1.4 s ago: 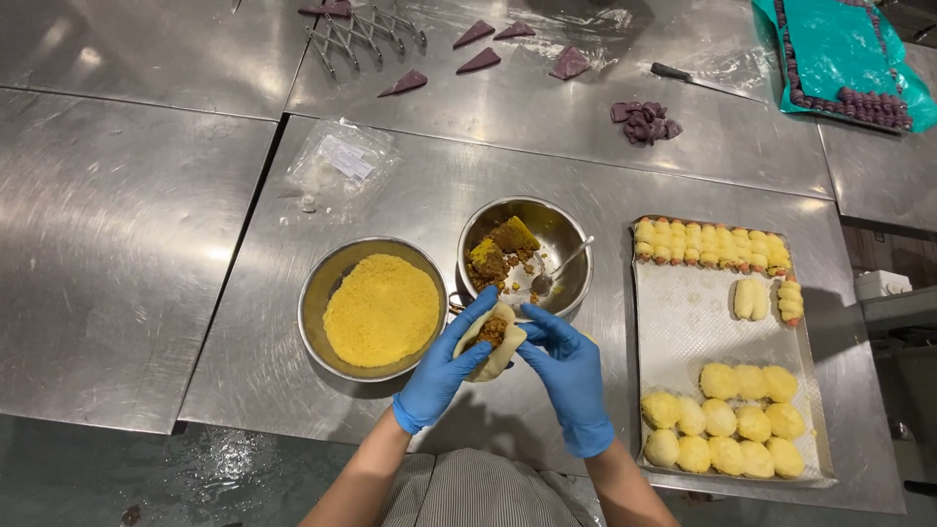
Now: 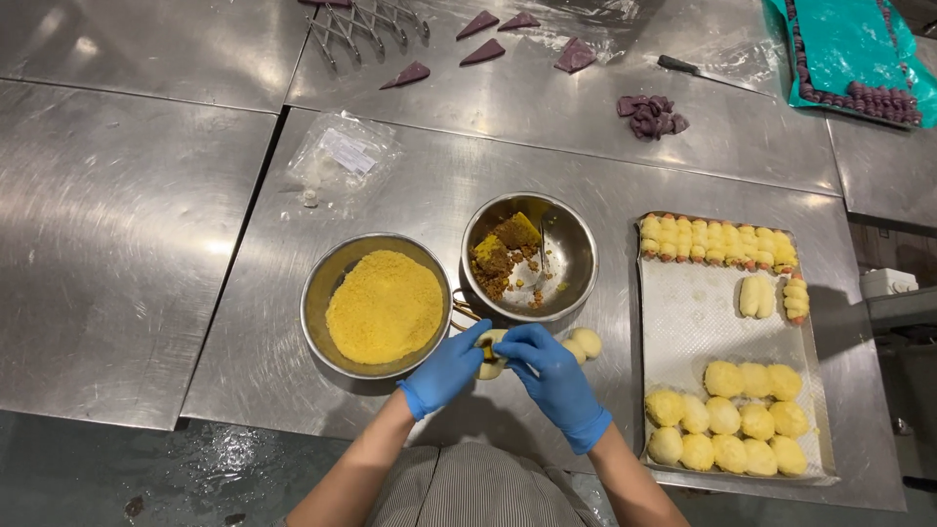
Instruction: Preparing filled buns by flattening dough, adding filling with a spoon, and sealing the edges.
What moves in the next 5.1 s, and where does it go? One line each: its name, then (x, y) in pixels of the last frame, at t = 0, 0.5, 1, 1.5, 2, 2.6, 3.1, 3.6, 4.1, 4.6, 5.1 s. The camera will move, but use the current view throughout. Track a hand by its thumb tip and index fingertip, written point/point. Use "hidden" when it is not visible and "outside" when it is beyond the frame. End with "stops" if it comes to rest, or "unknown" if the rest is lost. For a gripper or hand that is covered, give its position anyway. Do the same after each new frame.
pale dough piece: (490, 353) (500, 336) (506, 338) (505, 353) (486, 376) (485, 370) (485, 365) (488, 348) (478, 331) (486, 338) (421, 320)
left hand: (477, 350)/(485, 319) (486, 333)/(490, 318) (491, 339)/(490, 333) (505, 361)/(507, 343) (496, 334)/(517, 343) (490, 321)/(511, 346) (474, 319)/(493, 334) (475, 323)/(499, 323) (456, 310)/(475, 305) (476, 326)/(485, 303) (466, 358)/(500, 345)
right hand: (506, 366)/(499, 346) (517, 349)/(512, 325) (518, 350)/(525, 312) (507, 360)/(516, 327) (498, 378)/(494, 356) (505, 372)/(491, 344) (494, 378)/(480, 343) (498, 352)/(492, 327) (497, 367)/(500, 317) (516, 359)/(507, 352) (464, 365)/(473, 319)

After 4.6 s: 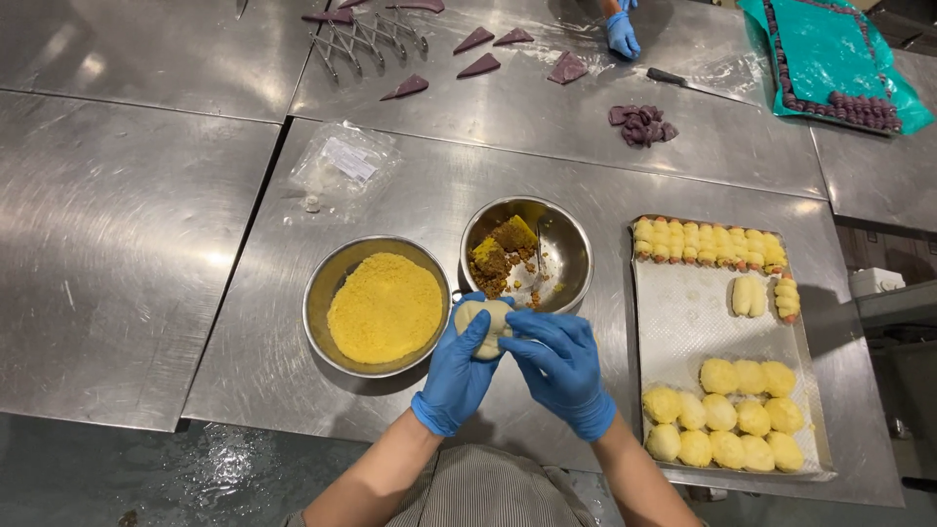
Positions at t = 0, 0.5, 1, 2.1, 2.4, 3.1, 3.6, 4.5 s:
pale dough piece: (485, 326) (421, 312) (377, 302) (349, 288) (358, 287) (375, 287) stops
pale dough piece: (579, 336) (579, 336) (579, 336) (579, 336) (579, 336) (579, 336) (488, 372) (482, 371)
left hand: (475, 315)/(484, 294) (465, 351)/(498, 338) (370, 299)/(372, 282) (466, 373)/(470, 364) (367, 296)/(355, 282) (409, 312)/(388, 286) (476, 426)/(486, 393) (458, 421)/(478, 381)
right hand: (513, 347)/(505, 339) (463, 352)/(472, 307) (501, 348)/(505, 323) (496, 399)/(506, 373) (497, 403)/(497, 384) (497, 402)/(503, 378) (494, 426)/(491, 401) (495, 411)/(483, 378)

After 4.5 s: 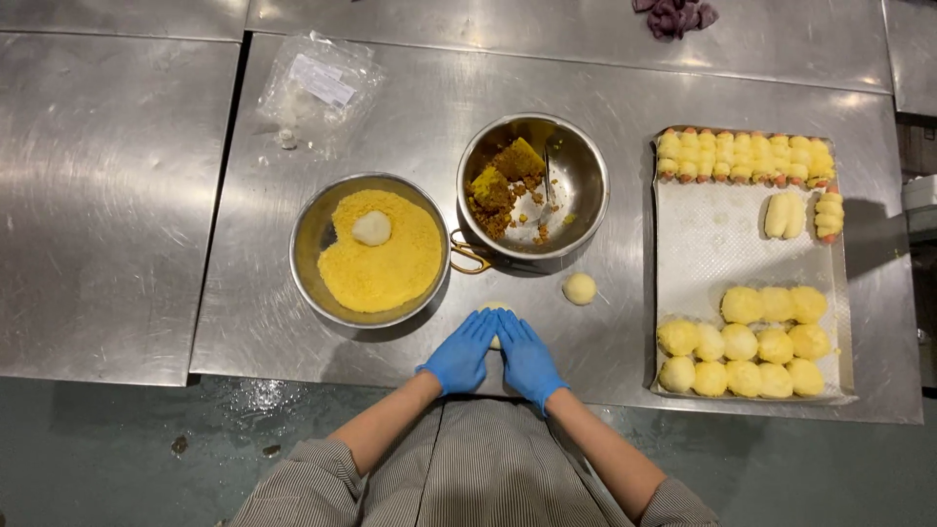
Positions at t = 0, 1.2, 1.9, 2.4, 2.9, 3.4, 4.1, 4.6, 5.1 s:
pale dough piece: (495, 322) (492, 337) (498, 332) (500, 335) (504, 347) (509, 316) (508, 304) (492, 284) (480, 275)
metal spoon: (549, 179) (549, 179) (549, 179) (549, 179) (549, 179) (549, 179) (549, 179) (560, 170) (574, 167)
left hand: (477, 358)/(494, 318) (483, 351)/(487, 309) (501, 364)/(486, 304) (489, 327)/(487, 304) (502, 336)/(495, 320) (493, 327)/(531, 268) (494, 308)/(520, 279) (465, 292)/(494, 269) (456, 276)/(484, 259)
right hand: (514, 346)/(500, 314) (488, 353)/(497, 314) (501, 376)/(515, 334) (481, 408)/(487, 358) (510, 354)/(506, 340) (550, 301)/(559, 279) (499, 303)/(533, 248) (563, 157)/(572, 157) (583, 149)/(588, 152)

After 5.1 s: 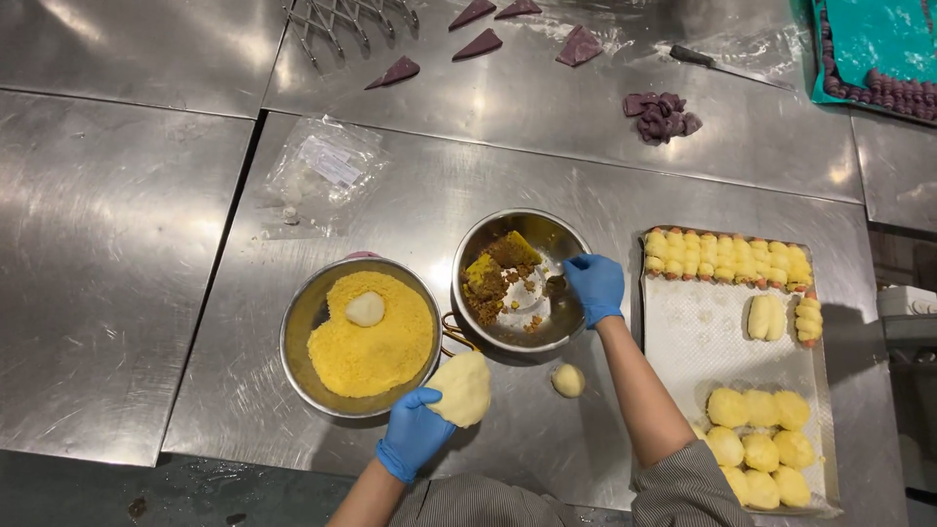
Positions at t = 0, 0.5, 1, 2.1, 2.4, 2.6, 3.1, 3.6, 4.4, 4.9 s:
pale dough piece: (460, 388) (464, 392) (470, 373) (470, 362) (466, 347) (491, 316) (503, 316) (495, 327) (475, 335) (479, 373)
metal spoon: (558, 278) (551, 276) (504, 313) (514, 335) (522, 314) (509, 312) (517, 316) (525, 316) (558, 314) (548, 327)
left hand: (434, 393)/(465, 371) (440, 397)/(467, 374) (451, 376)/(476, 357) (451, 363)/(475, 345) (443, 346)/(466, 330) (463, 312)/(489, 294) (473, 308)/(501, 290) (466, 314)/(500, 299) (452, 328)/(479, 305) (459, 368)/(482, 330)
right hand: (566, 262)/(572, 263) (568, 292)/(566, 288) (518, 334)/(515, 328) (538, 345)/(533, 336) (549, 329)/(541, 326) (542, 341)/(536, 323) (554, 349)/(543, 328) (579, 347)/(558, 328) (582, 338)/(572, 314) (517, 383)/(523, 367)

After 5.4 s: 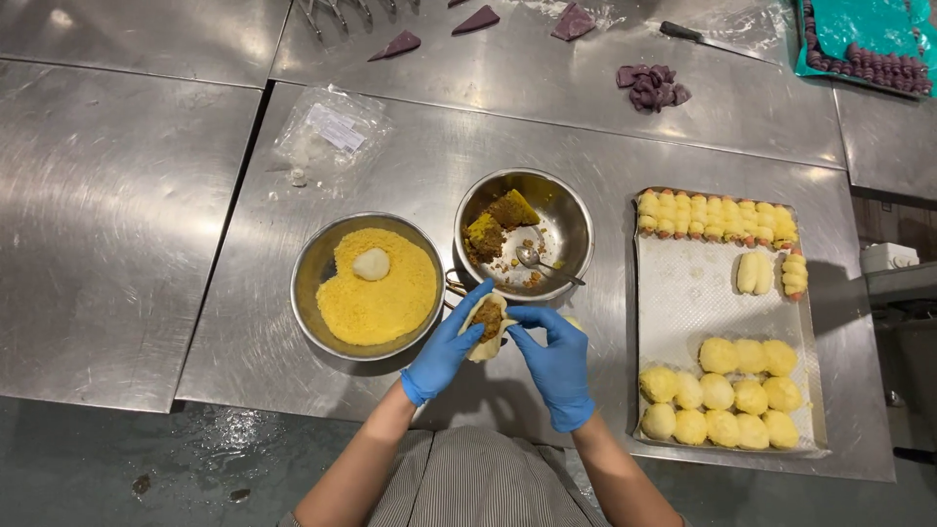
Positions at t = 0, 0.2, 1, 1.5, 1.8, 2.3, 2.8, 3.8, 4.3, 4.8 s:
pale dough piece: (486, 325) (488, 332) (476, 359) (485, 350) (488, 338) (491, 336) (494, 345) (488, 360) stops
left hand: (485, 327)/(490, 282) (488, 333)/(489, 284) (479, 350)/(476, 304) (477, 355)/(481, 321) (472, 331)/(480, 324) (479, 338)/(475, 329) (488, 345)/(493, 329) (483, 316)/(504, 337) (493, 318)/(516, 347) (485, 315)/(503, 338)
right hand: (509, 329)/(512, 312) (516, 332)/(511, 310) (490, 356)/(482, 339) (494, 356)/(486, 338) (499, 349)/(495, 327) (506, 344)/(500, 329) (498, 352)/(496, 339) (502, 360)/(497, 336) (494, 369)/(488, 345) (497, 369)/(478, 343)

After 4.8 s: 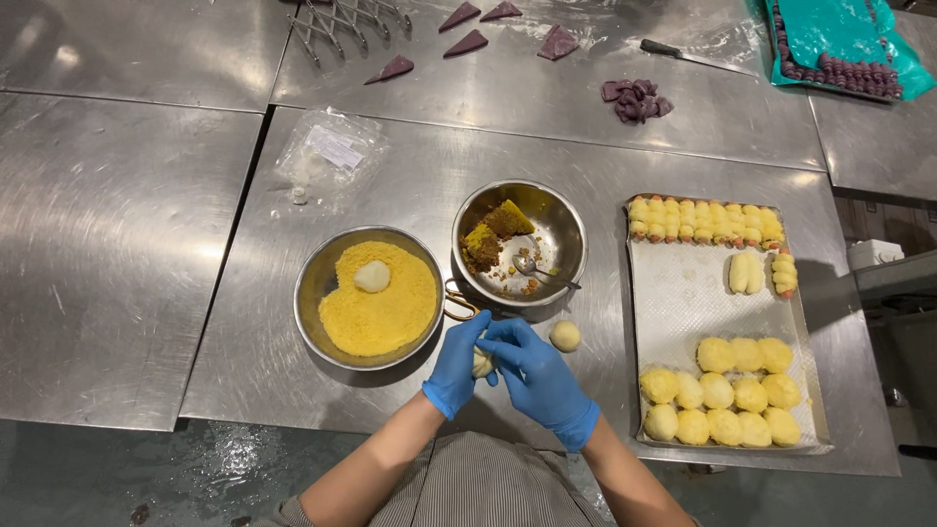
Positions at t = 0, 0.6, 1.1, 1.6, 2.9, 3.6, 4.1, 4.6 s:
pale dough piece: (482, 360) (489, 348) (479, 324) (481, 318) (337, 318) (347, 309) stops
pale dough piece: (565, 335) (565, 335) (565, 335) (565, 335) (562, 340) (508, 365) stops
left hand: (482, 314)/(501, 336) (475, 308)/(508, 322) (453, 302)/(480, 302) (444, 298)/(490, 294) (393, 316)/(372, 297) (502, 380)/(506, 366) (500, 392)/(510, 363) (498, 380)/(505, 342)
right hand: (497, 363)/(476, 338) (497, 357)/(481, 329) (482, 359)/(475, 325) (493, 362)/(504, 304) (562, 340)/(575, 324) (516, 378)/(520, 363) (506, 391)/(512, 366) (513, 380)/(508, 347)

